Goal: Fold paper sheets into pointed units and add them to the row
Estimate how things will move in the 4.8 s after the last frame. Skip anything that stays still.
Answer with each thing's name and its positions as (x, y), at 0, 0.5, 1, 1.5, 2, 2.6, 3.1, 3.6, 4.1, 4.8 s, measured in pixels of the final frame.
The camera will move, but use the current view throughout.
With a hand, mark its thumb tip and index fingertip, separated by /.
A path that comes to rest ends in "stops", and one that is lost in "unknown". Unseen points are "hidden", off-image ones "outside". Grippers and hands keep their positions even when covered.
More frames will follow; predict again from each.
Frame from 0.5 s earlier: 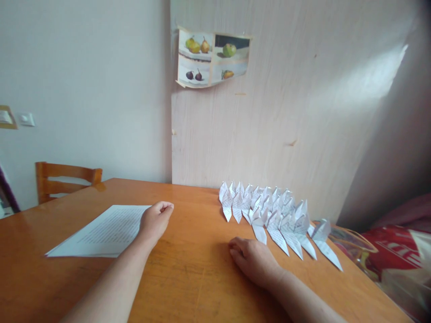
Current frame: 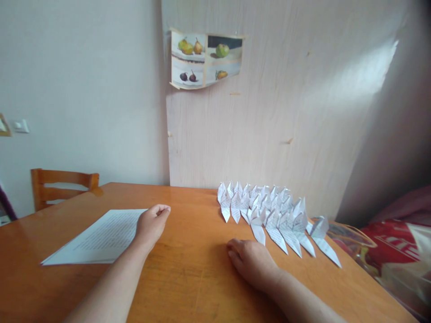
left hand: (170, 208)/(170, 210) (170, 208)/(169, 210) (168, 210)/(168, 209) (168, 210)/(168, 209) (167, 211)/(168, 211) (164, 211)/(164, 212) (149, 216)/(144, 215) (140, 232)/(141, 224) (142, 233)/(142, 226) (142, 232)/(144, 229)
right hand: (233, 252)/(232, 255) (233, 253)/(230, 255) (233, 253)/(233, 258) (238, 246)/(238, 250) (230, 254)/(232, 262) (230, 259)/(231, 264) stops

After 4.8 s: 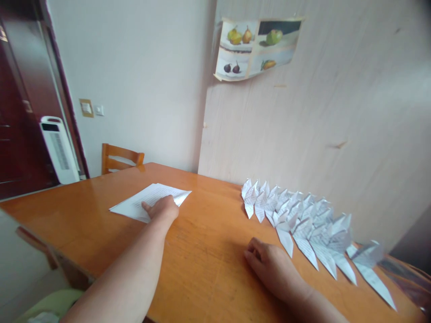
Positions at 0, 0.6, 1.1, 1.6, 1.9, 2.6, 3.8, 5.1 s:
white paper sheet with writing: (152, 199) (157, 197) (161, 198) (179, 198) (192, 204) (218, 220) (231, 217) (239, 232)
left hand: (173, 207)/(174, 205) (173, 205)/(175, 205) (175, 200)/(178, 202) (190, 195)/(191, 194) (203, 200)/(206, 199) (223, 222)/(229, 222) (212, 194)/(217, 204) (217, 205)/(215, 192)
right hand: (250, 254)/(251, 260) (250, 254)/(250, 258) (250, 254)/(250, 257) (250, 254)/(249, 256) (250, 254)/(250, 256) (258, 247)/(258, 248) (258, 231)/(255, 238) (266, 229)/(266, 220)

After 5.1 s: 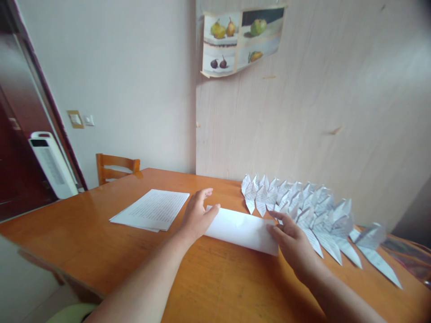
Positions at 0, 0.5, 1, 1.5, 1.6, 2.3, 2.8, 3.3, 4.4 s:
white paper sheet with writing: (240, 230) (249, 235) (242, 231) (245, 230) (245, 231) (243, 234) (245, 242) (244, 244) (246, 248)
left hand: (217, 205)/(213, 192) (241, 220)/(245, 218) (243, 252)/(248, 233) (231, 247)/(244, 228) (231, 246)/(243, 228) (220, 239)/(243, 233) (226, 252)/(246, 243) (231, 255)/(246, 242) (236, 255)/(245, 247)
right hand: (267, 223)/(267, 213) (265, 228)/(263, 218) (266, 228)/(264, 222) (263, 234)/(254, 225) (257, 241)/(248, 232) (258, 252)/(252, 248) (253, 255)/(256, 259) (257, 269)/(256, 267) (259, 285)/(252, 263)

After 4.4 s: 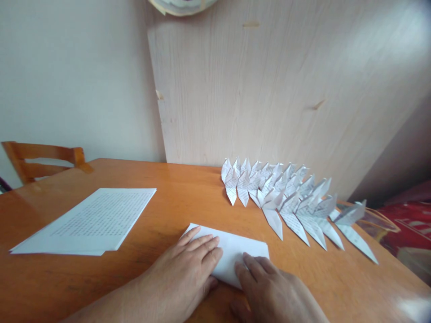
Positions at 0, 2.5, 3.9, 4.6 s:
left hand: (214, 272)/(226, 255) (213, 276)/(226, 255) (214, 279)/(224, 252) (216, 289)/(223, 255)
right hand: (244, 297)/(236, 270) (236, 295)/(236, 266) (248, 283)/(237, 266) (245, 302)/(238, 268)

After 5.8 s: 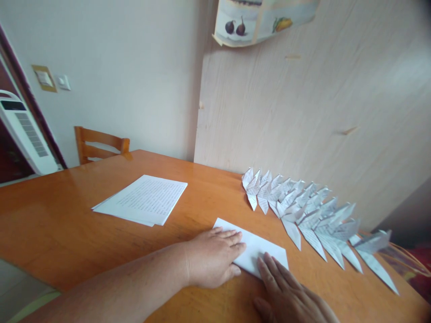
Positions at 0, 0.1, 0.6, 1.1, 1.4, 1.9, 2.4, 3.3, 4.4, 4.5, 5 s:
left hand: (244, 273)/(248, 247) (244, 273)/(247, 247) (241, 274)/(253, 254) (245, 279)/(256, 256) (247, 260)/(251, 239) (240, 259)/(248, 248) stops
right hand: (263, 298)/(255, 264) (263, 297)/(255, 263) (258, 314)/(259, 265) outside/(268, 267) outside/(268, 267) outside/(266, 267) outside/(277, 278) outside/(241, 262) (276, 277)/(270, 248) (263, 265)/(262, 239) (255, 272)/(257, 237)

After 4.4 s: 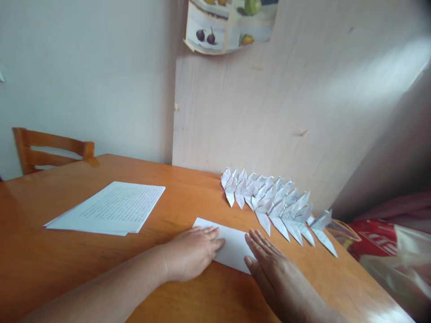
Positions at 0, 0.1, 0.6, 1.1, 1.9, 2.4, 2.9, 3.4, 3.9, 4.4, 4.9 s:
left hand: (217, 254)/(225, 244) (218, 254)/(225, 243) (217, 255)/(226, 242) (216, 255)/(226, 241) (254, 318)/(245, 262) (244, 322)/(233, 255) (225, 316)/(217, 252) (196, 281)/(195, 241) (226, 239)/(230, 229) (225, 245)/(222, 224) (223, 243)/(217, 222)
right hand: (249, 263)/(244, 239) (238, 254)/(238, 232) (231, 263)/(234, 231) (230, 262)/(233, 230) (232, 261)/(234, 231) (229, 263)/(232, 232) (229, 264)/(233, 232) (229, 264)/(233, 232) (228, 263)/(232, 232) (228, 262)/(231, 232) (232, 261)/(237, 231)

